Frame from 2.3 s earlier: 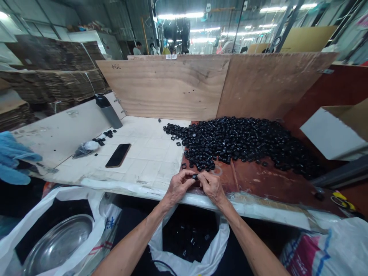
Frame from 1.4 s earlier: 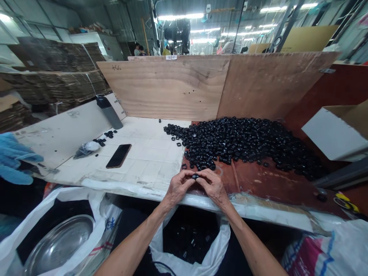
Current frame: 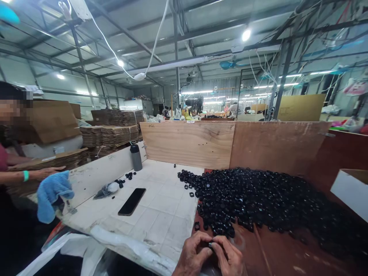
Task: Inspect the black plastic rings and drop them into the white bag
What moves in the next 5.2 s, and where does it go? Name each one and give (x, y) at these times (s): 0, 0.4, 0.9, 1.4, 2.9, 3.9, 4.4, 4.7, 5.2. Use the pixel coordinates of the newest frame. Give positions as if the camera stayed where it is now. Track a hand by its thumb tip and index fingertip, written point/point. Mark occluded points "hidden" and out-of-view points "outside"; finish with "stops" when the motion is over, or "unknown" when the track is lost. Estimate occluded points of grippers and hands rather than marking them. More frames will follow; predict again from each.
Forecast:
bunch of black plastic rings: (186, 177) (186, 177) (186, 177) (186, 177) (186, 177) (186, 177) (186, 177) (190, 179) (195, 195)
left hand: (211, 251)/(213, 244) (211, 250)/(213, 243) (210, 246)/(211, 239) (210, 245)/(210, 238) (203, 263)/(200, 239) (181, 177)/(176, 175) (181, 166)/(178, 166) (191, 169)/(192, 169) (199, 183)/(200, 186)
right hand: (215, 245)/(212, 243) (215, 246)/(211, 242) (216, 245)/(218, 260) (215, 246)/(214, 251) (228, 256)/(230, 262) (227, 258)/(229, 264) unknown

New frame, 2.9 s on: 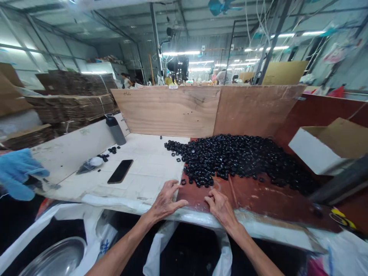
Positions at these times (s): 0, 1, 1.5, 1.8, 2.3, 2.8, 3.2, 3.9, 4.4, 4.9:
black plastic ring: (183, 182) (183, 182) (183, 182) (183, 182) (183, 182) (183, 182) (183, 182) (187, 199) (190, 200) (192, 198)
bunch of black plastic rings: (173, 146) (173, 146) (173, 146) (175, 147) (180, 160) (188, 168) (189, 172) hidden hidden hidden
left hand: (186, 204)/(184, 189) (166, 145)/(162, 144) (166, 136)/(163, 136) (176, 137)/(177, 138) (183, 149)/(184, 151) (188, 157)/(187, 159) (188, 162)/(188, 162) (189, 201)/(191, 196) (190, 202)/(193, 196) (191, 202)/(189, 195)

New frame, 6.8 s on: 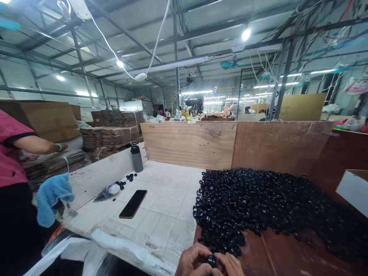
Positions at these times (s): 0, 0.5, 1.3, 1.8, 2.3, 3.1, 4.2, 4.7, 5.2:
left hand: (210, 269)/(210, 260) (211, 268)/(211, 262) (210, 257)/(212, 250) (210, 256)/(214, 258) (214, 264)/(211, 250) (213, 265)/(214, 256) (213, 262)/(214, 253) (214, 266)/(216, 257) (215, 267)/(216, 258)

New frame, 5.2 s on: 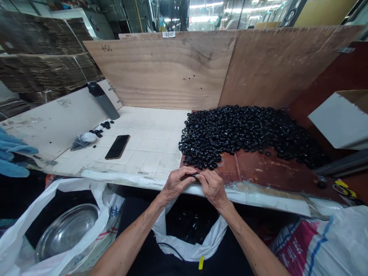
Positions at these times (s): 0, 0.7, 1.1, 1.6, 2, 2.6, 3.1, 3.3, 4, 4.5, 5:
black plastic ring: (195, 175) (195, 175) (193, 186) hidden hidden hidden hidden hidden hidden hidden hidden
black plastic ring: hidden hidden hidden hidden (186, 169) (196, 170) stops
left hand: (195, 179)/(196, 174) (194, 177)/(195, 173) (190, 190)/(194, 185) (187, 167)/(185, 163) (188, 172)/(188, 169) (196, 175)/(195, 168) (195, 177)/(195, 170) (194, 176)/(195, 170) stops
right hand: (199, 176)/(197, 178) (199, 178)/(196, 175) (196, 186)/(196, 187) (197, 169)/(198, 167) (201, 171)/(200, 170) (199, 173)/(199, 168) (200, 173)/(197, 170) (200, 173)/(198, 170) (198, 173)/(196, 173) (198, 174)/(197, 177) (196, 176)/(198, 180)

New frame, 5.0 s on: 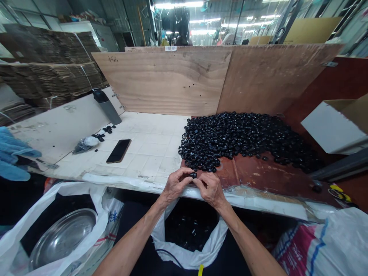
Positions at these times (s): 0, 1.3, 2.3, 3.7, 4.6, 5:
black plastic ring: (193, 176) (195, 188) hidden hidden hidden hidden
black plastic ring: hidden hidden (193, 171) (195, 180) stops
left hand: (193, 177)/(194, 173) (193, 192)/(195, 186) (190, 172)/(193, 169) (194, 183)/(194, 175) (197, 183)/(199, 178) (197, 182)/(199, 177)
right hand: (196, 180)/(197, 183) (199, 191)/(196, 190) (197, 175)/(197, 172) (201, 182)/(197, 177) stops

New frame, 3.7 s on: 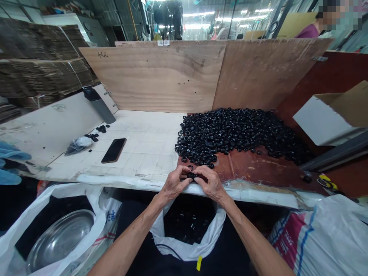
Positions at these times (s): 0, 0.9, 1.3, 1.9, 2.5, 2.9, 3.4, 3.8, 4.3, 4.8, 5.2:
black plastic ring: (191, 176) (194, 175) (194, 175) (193, 175) (191, 173) (191, 175) (189, 174) (189, 175) (190, 192) hidden hidden
left hand: (191, 179)/(190, 171) (193, 179)/(195, 173) (193, 178)/(195, 172) (192, 178)/(194, 173) (190, 176)/(192, 171) (190, 177)/(191, 173) (187, 178)/(189, 172) (188, 179)/(191, 174) (188, 195)/(192, 191) (191, 171)/(194, 168) (192, 174)/(196, 168)

